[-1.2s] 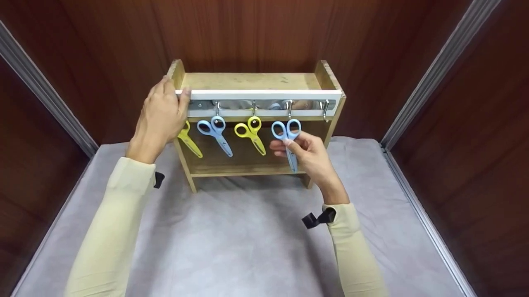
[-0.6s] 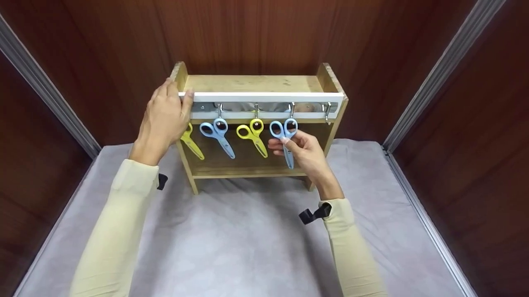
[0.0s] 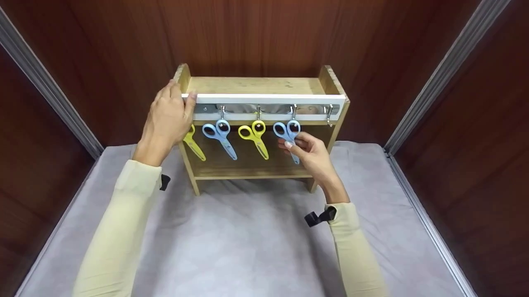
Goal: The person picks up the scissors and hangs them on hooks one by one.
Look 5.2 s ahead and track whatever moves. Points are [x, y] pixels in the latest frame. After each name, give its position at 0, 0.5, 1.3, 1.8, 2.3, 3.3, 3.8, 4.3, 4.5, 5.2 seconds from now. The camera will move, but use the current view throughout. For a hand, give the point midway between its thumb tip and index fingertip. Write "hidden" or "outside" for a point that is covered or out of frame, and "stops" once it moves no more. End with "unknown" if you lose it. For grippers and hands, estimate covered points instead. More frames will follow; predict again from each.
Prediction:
light blue scissors: hidden [338, 214] [338, 214] [338, 214] [338, 214] [338, 208] [338, 204] [334, 200] [329, 195] [325, 177]
right hand: [289, 138] [305, 150] [325, 185] [335, 198] [342, 204] [345, 205] [348, 207] [339, 203] [332, 198] [324, 176]

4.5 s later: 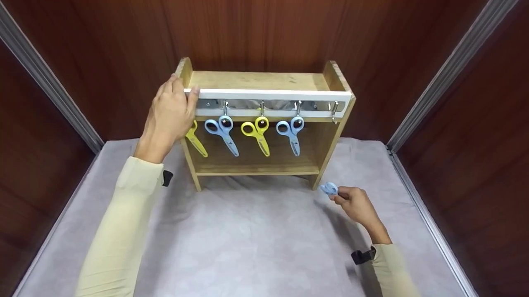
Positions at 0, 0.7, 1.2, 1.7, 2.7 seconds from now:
light blue scissors: [333, 193] [329, 175] [331, 157] [329, 139] [325, 136]
right hand: [335, 196] [328, 173] [330, 154] [328, 135] [328, 139]

